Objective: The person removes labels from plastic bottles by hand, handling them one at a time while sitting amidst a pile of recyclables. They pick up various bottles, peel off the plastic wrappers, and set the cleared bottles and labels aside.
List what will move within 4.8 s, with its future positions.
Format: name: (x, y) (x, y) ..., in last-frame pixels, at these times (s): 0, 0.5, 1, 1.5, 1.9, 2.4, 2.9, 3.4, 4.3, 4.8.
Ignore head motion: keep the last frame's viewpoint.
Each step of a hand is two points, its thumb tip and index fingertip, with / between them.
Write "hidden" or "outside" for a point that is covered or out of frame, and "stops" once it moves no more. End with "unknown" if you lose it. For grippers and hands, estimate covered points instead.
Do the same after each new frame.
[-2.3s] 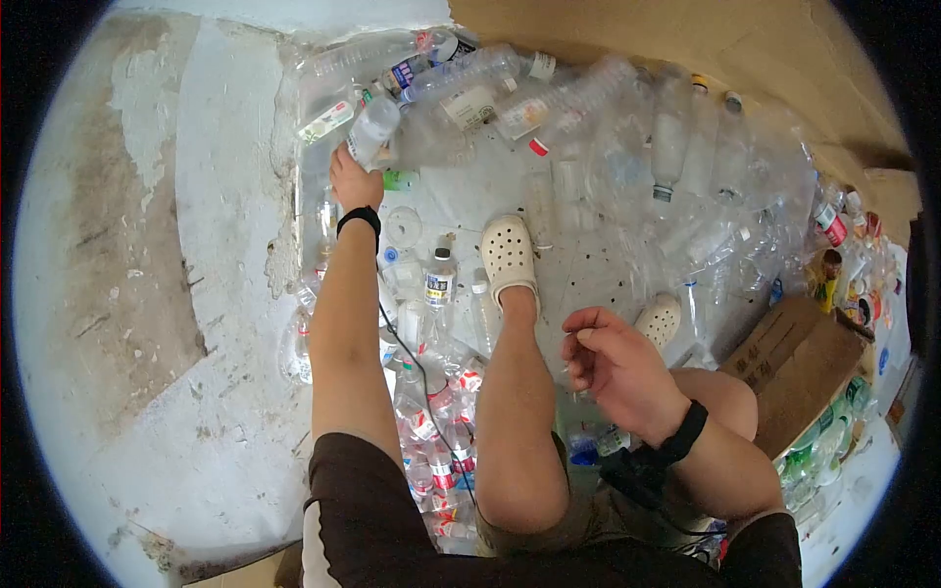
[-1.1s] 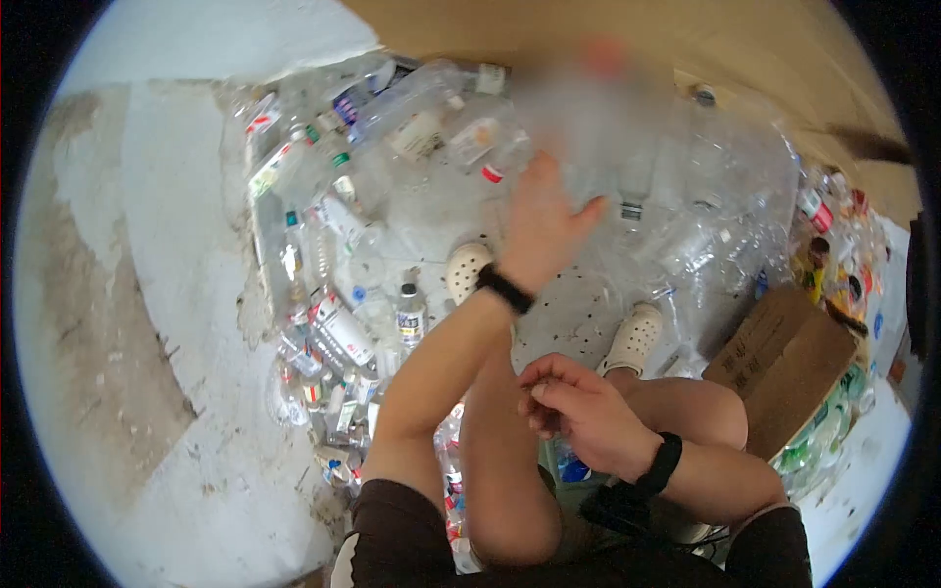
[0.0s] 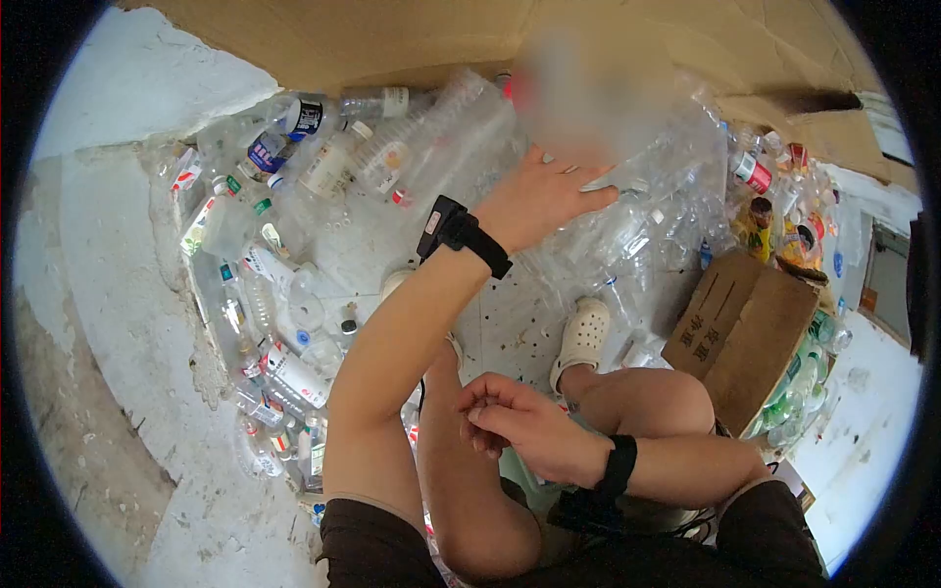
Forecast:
large clear bottle with red cap: hidden hidden (510, 137) (476, 150) stops
large clear bottle with blue cap: (460, 129) (595, 143) stops
white-capped bottle with cream label: (331, 166) (331, 166) (331, 166) (332, 164) (334, 296) (326, 576) outside outside hidden hidden
left hand: (580, 201)/(617, 196) (471, 197)/(440, 144) (493, 155)/(456, 112) (331, 199)/(302, 163) (345, 357)/(325, 301) outside/(327, 585) outside outside outside outside
right hand: (472, 415)/(457, 408) (470, 413)/(456, 407) (466, 410)/(455, 403) (473, 407)/(461, 401) (459, 437)/(443, 426) (428, 585)/(390, 530) outside/(425, 569) outside (746, 512)/(741, 500) outside

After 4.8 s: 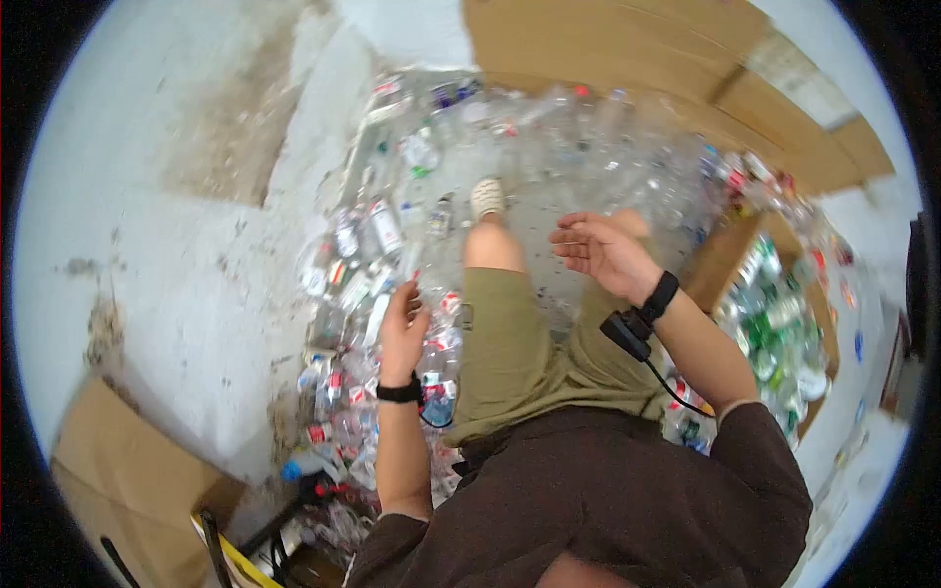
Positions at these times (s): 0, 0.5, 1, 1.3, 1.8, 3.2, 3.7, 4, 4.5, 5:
uncapped bottle with white and red label: (418, 151) (418, 151) (421, 157) (474, 158) (553, 272) (563, 324) (566, 310) (580, 315) (563, 323) (560, 325)
left hand: (424, 310)/(412, 283) (436, 211)/(422, 207) (436, 162)/(433, 171) (455, 212)/(432, 159) (562, 349)/(532, 275) (549, 361)/(528, 317) (546, 332)/(522, 292) (562, 339)/(538, 286) (563, 345)/(546, 283) (566, 358)/(550, 286)
right hand: (576, 225)/(564, 223) (518, 165)/(512, 168) (516, 154)/(510, 157) (493, 159)/(488, 142) (542, 310)/(531, 237) (597, 312)/(577, 282) (601, 329)/(590, 279) (613, 328)/(604, 269) (583, 345)/(570, 301) (581, 348)/(567, 298)

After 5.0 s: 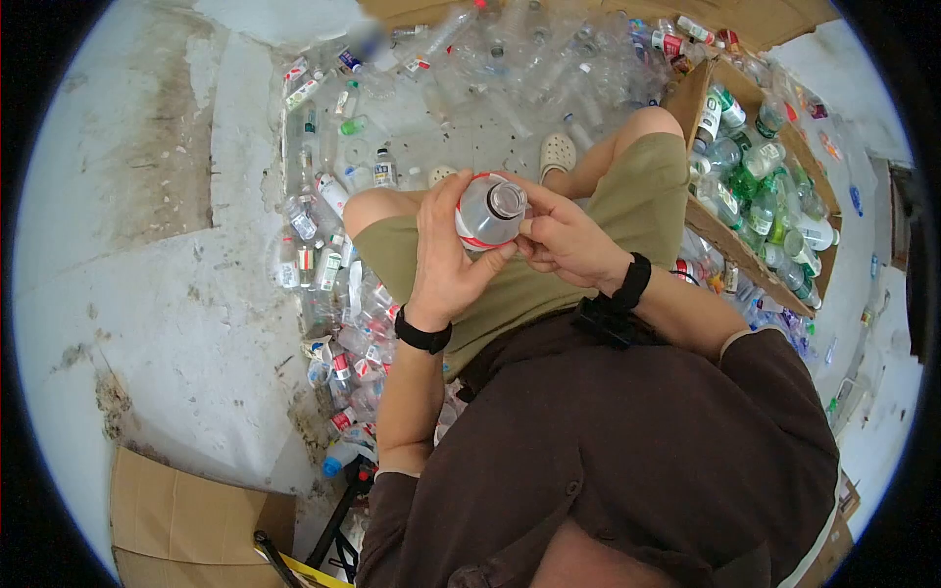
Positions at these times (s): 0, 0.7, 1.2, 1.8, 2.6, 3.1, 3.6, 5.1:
left hand: (511, 247)/(462, 175) (521, 241)/(479, 168) (523, 246)/(473, 175) (535, 240)/(471, 169) (522, 242)/(469, 183) (523, 244)/(478, 182) (503, 241)/(463, 178) (520, 249)/(467, 183)
right hand: (521, 230)/(488, 183) (538, 215)/(511, 197) (532, 224)/(499, 192) (542, 220)/(512, 177) (539, 223)/(505, 185) (545, 223)/(507, 184) (531, 230)/(507, 194) (522, 207)/(508, 198)

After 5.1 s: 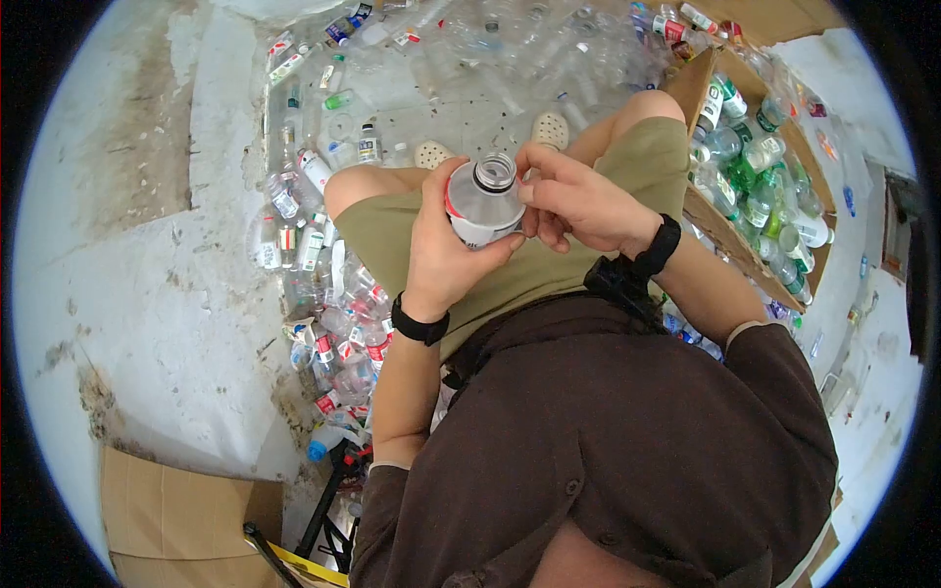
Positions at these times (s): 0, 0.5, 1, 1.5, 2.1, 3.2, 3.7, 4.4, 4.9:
uncapped bottle with white and red label: (484, 200) (486, 201) (495, 208) (504, 205) (498, 195) (492, 227) (493, 227) (486, 225) (498, 226)
left hand: (516, 234)/(460, 160) (511, 236)/(454, 162) (511, 240)/(460, 167) (520, 235)/(475, 166) (538, 242)/(468, 152) (522, 281)/(474, 172) (520, 288)/(482, 174) (510, 289)/(474, 161) (520, 283)/(485, 174)
right hand: (521, 189)/(504, 177) (522, 206)/(491, 174) (528, 219)/(500, 189) (532, 211)/(506, 186) (548, 212)/(511, 170) (536, 215)/(515, 196) (538, 228)/(521, 199) (547, 245)/(513, 214) (542, 225)/(531, 211)

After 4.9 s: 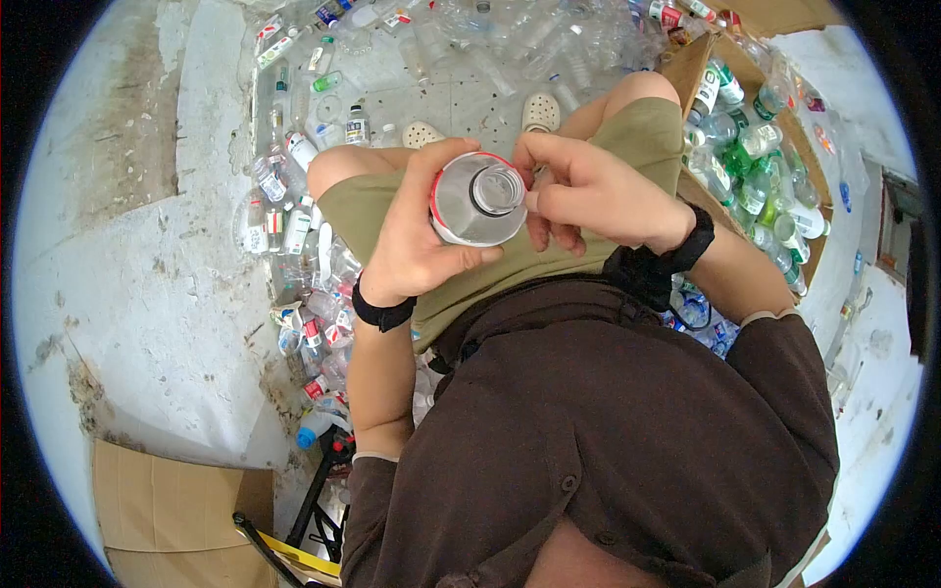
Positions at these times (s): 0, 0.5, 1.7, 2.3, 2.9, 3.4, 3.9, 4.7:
uncapped bottle with white and red label: (479, 198) (501, 209) (507, 207) (488, 195) (476, 170) (515, 187) (522, 171) (359, 445)
left hand: (503, 260)/(466, 145) (505, 249)/(498, 166) (507, 241)/(498, 163) (518, 259)/(473, 143) (523, 212)/(432, 121) (486, 213)/(460, 152) (495, 201)/(474, 163) (378, 447)/(381, 449)
right hand: (526, 197)/(515, 184) (538, 210)/(534, 224) (541, 204)/(547, 225) (548, 207)/(529, 215) (517, 223)/(504, 140) (552, 151)/(492, 126) (553, 133)/(506, 119) (447, 171)/(432, 150)

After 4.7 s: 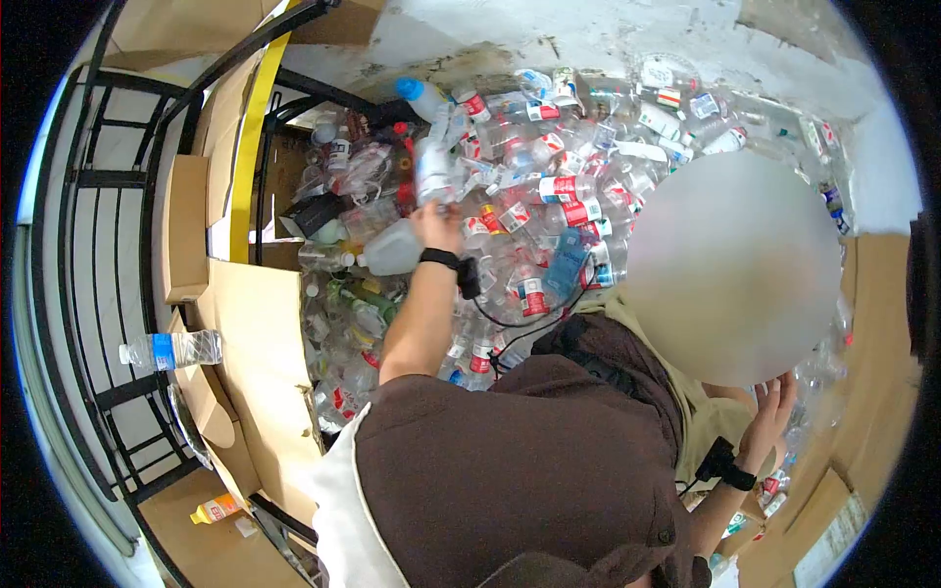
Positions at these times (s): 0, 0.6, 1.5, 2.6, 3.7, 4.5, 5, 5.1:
small green-capped bottle with white label: (801, 181) (801, 181) (801, 181) (800, 185) (793, 511) hidden hidden hidden
left hand: (436, 199)/(428, 199) (533, 181)/(535, 172) (686, 218)/(692, 208) (793, 193)/(797, 174) (787, 241)/(789, 206) (759, 250)/(775, 222) (754, 225)/(759, 202) (753, 220)/(755, 202)
right hand: (781, 382)/(786, 362) (773, 388)/(775, 371) (796, 394)/(795, 379) (837, 289)/(832, 281) (793, 523)/(796, 513) (659, 556)/(660, 571) (730, 542)/(738, 550) (779, 499)/(789, 497)

